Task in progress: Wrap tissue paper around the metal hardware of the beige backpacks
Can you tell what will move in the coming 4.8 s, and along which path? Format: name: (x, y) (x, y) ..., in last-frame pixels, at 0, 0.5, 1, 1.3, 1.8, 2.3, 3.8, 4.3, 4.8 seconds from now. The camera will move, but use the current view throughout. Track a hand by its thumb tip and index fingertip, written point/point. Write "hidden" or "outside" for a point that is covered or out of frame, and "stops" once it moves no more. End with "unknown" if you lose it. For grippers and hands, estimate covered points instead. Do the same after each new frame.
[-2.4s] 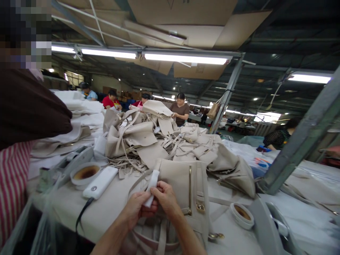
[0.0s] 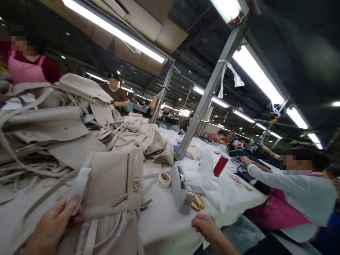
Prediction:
white tissue paper wrap: (79, 189) (84, 188) (82, 189) (82, 190) (77, 192) (78, 192) (76, 196) (76, 197) (75, 198)
left hand: (83, 194)/(78, 208) (84, 202)/(86, 204) (83, 207)/(90, 203) (85, 205)/(86, 207) (76, 195)/(77, 207) (76, 198)/(85, 199) (67, 213)/(74, 192) (75, 209)/(48, 200) (70, 208)/(63, 200)
right hand: (192, 221)/(198, 227) (69, 214)/(77, 219) (80, 205)/(87, 211) (81, 206)/(88, 210) (77, 208)/(77, 204) (70, 201)/(79, 203) (71, 214)/(63, 214) (88, 182)/(53, 210) (64, 209)/(65, 212)

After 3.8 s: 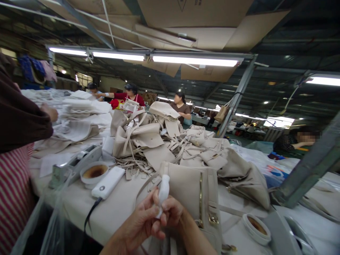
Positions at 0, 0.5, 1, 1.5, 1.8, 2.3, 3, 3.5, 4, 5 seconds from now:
white tissue paper sheet: hidden hidden hidden hidden hidden hidden outside outside (249, 250) (211, 202)
beige backpack with straps: (186, 203) (187, 204) (187, 204) (186, 200) (190, 201) (190, 192) (195, 191) (195, 196) (196, 206) (192, 204)
left hand: (162, 206)/(160, 189) (165, 205)/(147, 187) (163, 203)/(154, 191) (158, 198)/(152, 190) (198, 206)/(193, 201) (226, 198)/(213, 203) (223, 201)/(212, 202) (226, 207)/(212, 198) (221, 203)/(209, 197) (204, 193)/(195, 190)
right hand: (162, 207)/(156, 204) (171, 185)/(150, 196) (160, 202)/(158, 203) (164, 206)/(160, 205) (221, 202)/(220, 201) (206, 208)/(207, 207) outside outside (247, 222)/(248, 220) (214, 190)/(212, 183)

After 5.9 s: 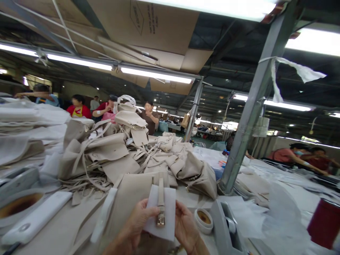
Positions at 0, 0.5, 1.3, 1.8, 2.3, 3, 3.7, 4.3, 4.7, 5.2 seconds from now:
white tissue paper sheet: (161, 212) (157, 201) (154, 214) (152, 214) (153, 215) (150, 217) (150, 217) (154, 214) (151, 217) (153, 213)
left hand: (161, 210)/(161, 204) (163, 210)/(161, 212) (162, 193)/(160, 200) (159, 194)/(157, 201) unknown
right hand: (173, 199)/(166, 200) (163, 196)/(157, 197) (156, 203)/(156, 204) (161, 199)/(158, 207) (161, 200)/(160, 205) (157, 199)/(158, 208) (158, 206)/(154, 202) (166, 195)/(166, 206) (161, 192)/(158, 194) (204, 194)/(200, 204)

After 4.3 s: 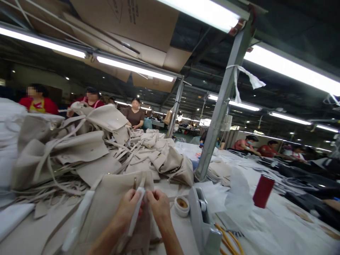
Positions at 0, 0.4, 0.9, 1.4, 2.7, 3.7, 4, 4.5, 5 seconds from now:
white tissue paper sheet: (136, 210) (134, 213) (136, 209) (136, 210) (136, 200) (132, 215) stops
left hand: (146, 189)/(141, 199) (143, 191)/(144, 200) (145, 195)/(143, 202) (142, 197)/(142, 204) (139, 192)/(142, 206) unknown
right hand: (149, 190)/(148, 200) (143, 188)/(141, 191) (182, 184)/(179, 193) (211, 218)/(213, 223) (142, 198)/(144, 205) (139, 201)/(143, 201) (139, 200)/(142, 203) (138, 206)/(136, 200) (134, 198)/(132, 196)

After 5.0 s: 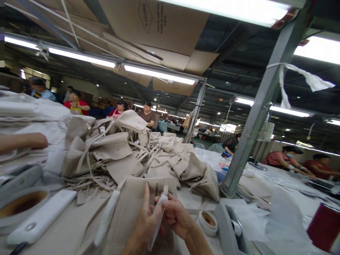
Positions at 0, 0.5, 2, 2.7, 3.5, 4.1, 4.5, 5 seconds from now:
beige backpack with straps: (141, 215) (143, 217) (143, 224) (143, 226) (143, 224) (143, 228) stops
left hand: (165, 201)/(146, 188) (164, 203)/(147, 189) (163, 219)/(166, 229) (165, 220)/(168, 228) (167, 221)/(162, 229) (165, 222)/(165, 226) (164, 222)/(162, 228) (164, 234)/(162, 240)
right hand: (163, 203)/(159, 200) (160, 201)/(160, 194) (161, 227)/(167, 204) (162, 240)/(164, 208) unknown

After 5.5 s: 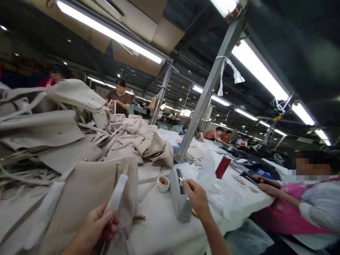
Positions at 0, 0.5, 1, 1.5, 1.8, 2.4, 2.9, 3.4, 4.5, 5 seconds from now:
left hand: (121, 207)/(115, 215) (122, 207)/(115, 215) (120, 208)/(114, 219) (120, 215)/(119, 215) (119, 215)/(119, 217) (112, 204)/(115, 215) (111, 205)/(119, 207) (108, 206)/(96, 194) (107, 212)/(86, 199) (106, 220)/(99, 197)
right hand: (183, 182)/(181, 187) (184, 187)/(184, 195) (190, 223)/(196, 230) (113, 222)/(118, 229) (116, 215)/(117, 224) (118, 218)/(116, 219) (107, 218)/(107, 204) (102, 219)/(103, 199) (103, 212)/(105, 205) (108, 215)/(108, 206)

